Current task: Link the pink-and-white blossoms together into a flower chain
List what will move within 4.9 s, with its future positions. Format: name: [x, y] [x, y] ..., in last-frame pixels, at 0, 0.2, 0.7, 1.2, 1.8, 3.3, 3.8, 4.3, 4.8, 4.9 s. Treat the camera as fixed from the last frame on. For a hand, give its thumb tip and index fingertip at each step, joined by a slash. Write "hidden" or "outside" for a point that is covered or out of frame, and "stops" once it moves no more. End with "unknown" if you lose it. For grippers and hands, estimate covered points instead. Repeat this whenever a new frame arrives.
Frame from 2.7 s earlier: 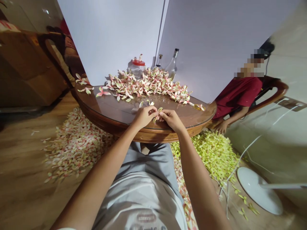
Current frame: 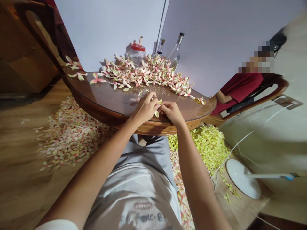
stack of pink-and-white blossoms: [159, 108] [159, 108] [158, 108] [158, 110] [157, 107] [163, 103] [158, 105] stops
pink-and-white blossom: hidden hidden hidden hidden [155, 99] [146, 100] [134, 105] stops
left hand: [159, 105]/[158, 107] [157, 107]/[158, 108] [156, 105]/[156, 105] [155, 108]/[156, 108] [151, 104]/[151, 106] [144, 92]/[146, 88] [157, 104]/[156, 104] [158, 105]/[156, 104] stops
right hand: [157, 104]/[160, 112] [158, 103]/[160, 111] [157, 104]/[160, 112] [157, 106]/[160, 113] [157, 106]/[160, 112] [163, 98]/[163, 106] [160, 102]/[160, 109] [161, 104]/[160, 107] stops

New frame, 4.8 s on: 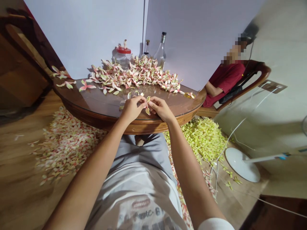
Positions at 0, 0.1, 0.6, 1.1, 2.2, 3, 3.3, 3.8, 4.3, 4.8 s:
stack of pink-and-white blossoms: [148, 105] [148, 105] [149, 105] [150, 103] [149, 107] [146, 99] [144, 103] [146, 101] [143, 108] [138, 106]
left hand: [146, 104]/[147, 104] [146, 104]/[147, 105] [144, 105]/[145, 109] [143, 103]/[143, 108] [144, 107]/[147, 109] [143, 102]/[145, 103] [146, 102]/[144, 102] [147, 102]/[143, 104] [146, 110]/[143, 107] [130, 99]/[131, 98]
right hand: [148, 102]/[148, 105] [147, 103]/[148, 106] [145, 102]/[149, 108] [148, 99]/[149, 104] [146, 102]/[148, 108] [147, 101]/[147, 99] [144, 105]/[144, 103] [145, 107]/[145, 106] [147, 112]/[143, 108] [142, 109]/[142, 111]

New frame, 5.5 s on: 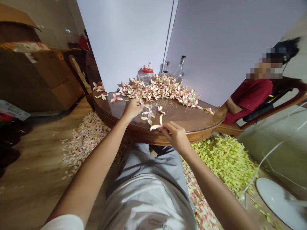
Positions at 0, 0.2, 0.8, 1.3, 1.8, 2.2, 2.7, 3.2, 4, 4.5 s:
stack of pink-and-white blossoms: [159, 125] [168, 122] [174, 134] [170, 136] [170, 134] [174, 133] [165, 137] [160, 137] [172, 135] [176, 139]
pink-and-white blossom: hidden hidden hidden hidden hidden hidden hidden [143, 134] [141, 104] [144, 115]
left hand: [146, 101]/[144, 101] [145, 103]/[146, 99] [172, 134]/[174, 132] [171, 135]/[170, 132] [173, 132]/[169, 131] [170, 134]/[167, 136] [162, 138]/[160, 145] [136, 133]/[139, 138] [138, 103]/[140, 101] [171, 138]/[171, 140]
right hand: [161, 128]/[162, 131] [167, 125]/[165, 124] [167, 133]/[165, 139] [174, 137]/[175, 132] [175, 137]/[174, 132] [171, 137]/[170, 130] [167, 136]/[169, 126] [165, 137]/[168, 131] [178, 137]/[178, 136] [174, 141]/[177, 138]

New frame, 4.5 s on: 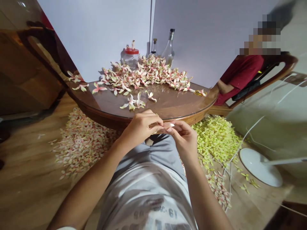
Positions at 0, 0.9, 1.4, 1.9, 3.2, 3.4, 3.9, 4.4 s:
stack of pink-and-white blossoms: [168, 126] [169, 127] [170, 128] [172, 126] [164, 124] [160, 124] [165, 129] [171, 126]
pink-and-white blossom: hidden hidden hidden hidden [129, 95] [131, 97] [135, 103] [135, 103]
left hand: [163, 126]/[163, 128] [165, 127]/[164, 131] [169, 129]/[165, 133] [167, 127]/[167, 130] [124, 93]/[125, 94] [145, 106]/[145, 108] [167, 125]/[165, 128] [165, 129]/[165, 129]
right hand: [167, 128]/[169, 125] [168, 129]/[170, 125] [169, 131]/[171, 126] [169, 130]/[172, 125] [171, 124]/[169, 122] [166, 126]/[166, 124] [170, 128]/[169, 125] [166, 131]/[168, 122]

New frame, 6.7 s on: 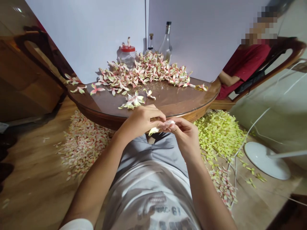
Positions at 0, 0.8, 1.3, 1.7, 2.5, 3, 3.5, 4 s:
stack of pink-and-white blossoms: [162, 126] [165, 125] [166, 124] [154, 124] [162, 128] [170, 125] [164, 129] [162, 132]
pink-and-white blossom: hidden hidden hidden [143, 118] [124, 116] [133, 92] [134, 99] [134, 99]
left hand: [165, 123]/[166, 124] [170, 123]/[168, 125] [163, 123]/[160, 128] [140, 120]/[141, 126] [112, 116]/[114, 118] [129, 92]/[132, 96] [162, 131]/[163, 131] [163, 131]/[163, 133]
right hand: [168, 123]/[166, 123] [170, 125]/[170, 121] [163, 125]/[167, 114] [159, 122]/[165, 118] [173, 126]/[180, 126] [177, 123]/[178, 120] [164, 130]/[167, 128] [165, 133]/[167, 131]

